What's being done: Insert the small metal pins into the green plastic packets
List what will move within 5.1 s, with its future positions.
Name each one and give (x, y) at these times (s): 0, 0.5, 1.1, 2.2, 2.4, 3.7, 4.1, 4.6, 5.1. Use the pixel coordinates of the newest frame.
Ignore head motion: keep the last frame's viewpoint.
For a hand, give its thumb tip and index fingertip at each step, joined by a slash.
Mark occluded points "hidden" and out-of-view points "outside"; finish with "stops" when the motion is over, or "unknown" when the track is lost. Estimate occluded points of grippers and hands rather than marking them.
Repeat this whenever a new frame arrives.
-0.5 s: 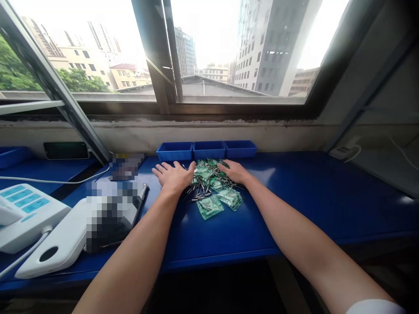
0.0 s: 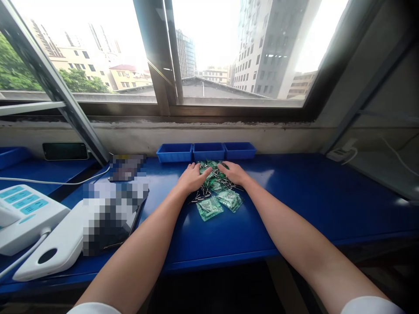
green plastic packet: hidden hidden hidden hidden hidden (216, 170) (218, 171) (219, 166) (212, 162)
left hand: (211, 168)/(199, 164) (212, 177)/(204, 164) (211, 173)/(204, 162) (208, 164)/(209, 157) (205, 162)/(209, 162) (192, 155)/(184, 145) (199, 162)/(197, 163) (213, 168)/(212, 166) (207, 162)/(208, 161)
right hand: (217, 165)/(221, 162) (210, 183)/(211, 164) (211, 174)/(210, 162) (214, 160)/(215, 161) (213, 161)/(214, 161) (211, 166)/(213, 167) (216, 174)/(214, 169) (214, 161)/(219, 160) (213, 160)/(215, 159)

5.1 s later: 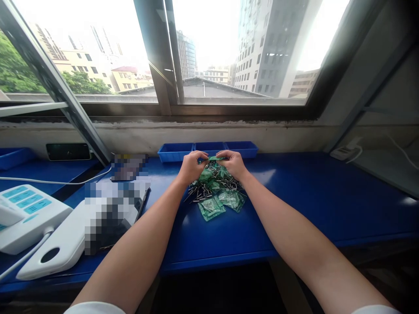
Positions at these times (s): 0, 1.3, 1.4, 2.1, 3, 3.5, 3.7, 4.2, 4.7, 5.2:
small metal pin: hidden hidden hidden hidden (212, 164) (212, 161) (214, 161) (214, 155) hidden hidden
left hand: (209, 161)/(209, 160) (192, 152)/(181, 144) (192, 152)/(183, 145) (209, 169)/(207, 169) (209, 162)/(212, 162) (210, 161)/(212, 162) (213, 164)/(213, 164) (208, 159)/(208, 157) (203, 163)/(203, 163) (206, 166)/(206, 168)
right hand: (215, 159)/(217, 158) (216, 165)/(215, 160) (215, 166)/(215, 161) (209, 174)/(209, 169) (210, 170)/(209, 163) (214, 160)/(213, 163) (214, 157)/(216, 165) (219, 154)/(219, 154) (227, 156)/(233, 145) (227, 156)/(230, 149)

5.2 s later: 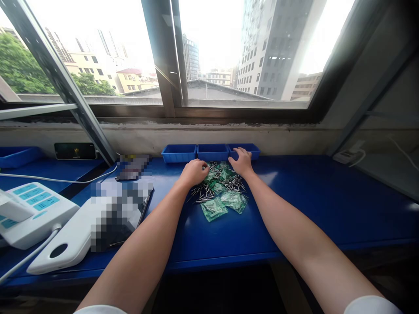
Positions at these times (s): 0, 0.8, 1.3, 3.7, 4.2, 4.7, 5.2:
left hand: (209, 167)/(208, 169) (205, 167)/(208, 166) (204, 159)/(208, 158) (199, 156)/(192, 147) (209, 164)/(209, 163) (211, 170)/(213, 171) (212, 171)/(213, 171)
right hand: (229, 158)/(232, 151) (211, 174)/(211, 170) (210, 169)/(213, 170) (214, 169)/(214, 165) (214, 169)/(215, 167) (212, 174)/(212, 172) (214, 172)/(212, 172)

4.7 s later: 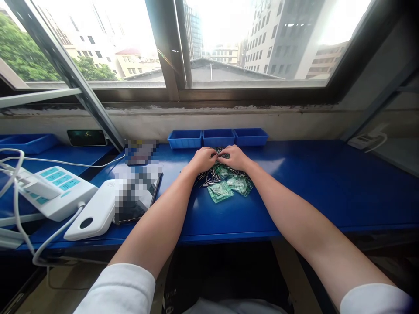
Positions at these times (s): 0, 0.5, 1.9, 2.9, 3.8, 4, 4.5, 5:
green plastic packet: hidden (218, 160) (219, 143) (184, 129) hidden hidden hidden hidden
left hand: (216, 155)/(219, 156) (218, 156)/(219, 156) (219, 148)/(217, 141) (198, 138)/(186, 129) (203, 146)/(194, 137) (208, 149)/(205, 142) (216, 154)/(216, 154) (215, 155)/(216, 155)
right hand: (217, 159)/(217, 157) (220, 157)/(218, 157) (221, 145)/(221, 145) (224, 149)/(223, 145) (222, 154)/(220, 150) (220, 155)/(223, 149) (219, 157)/(221, 154) (223, 151)/(222, 152)

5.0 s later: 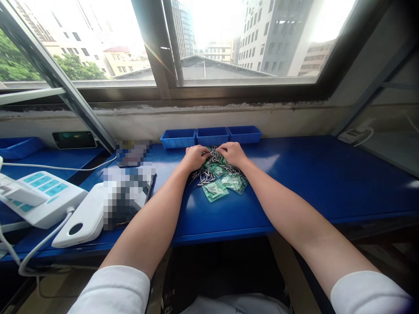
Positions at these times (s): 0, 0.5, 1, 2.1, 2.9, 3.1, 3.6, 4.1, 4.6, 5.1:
small metal pin: hidden (216, 146) (222, 138) hidden hidden hidden hidden hidden hidden hidden
left hand: (209, 154)/(211, 154) (213, 149)/(214, 150) (211, 148)/(210, 145) (210, 154)/(211, 154) (211, 148)/(212, 150) (210, 147)/(211, 151) (209, 151)/(209, 146) (211, 153)/(211, 151) (212, 155)/(212, 155) (210, 155)/(210, 156)
right hand: (217, 150)/(216, 151) (217, 144)/(216, 145) (223, 140)/(223, 138) (223, 145)/(222, 144) (215, 147)/(215, 149) (216, 148)/(215, 146) (228, 142)/(231, 131) (230, 147)/(235, 131) (219, 151)/(218, 150) (213, 157)/(212, 158)

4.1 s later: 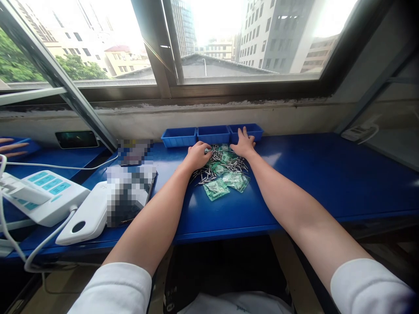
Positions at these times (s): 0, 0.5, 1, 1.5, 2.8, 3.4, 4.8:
right hand: (231, 146)/(237, 129) (220, 149)/(219, 149) (214, 156)/(213, 156) (217, 146)/(216, 147) (236, 142)/(241, 129) (224, 145)/(224, 140) (217, 141)/(218, 150)

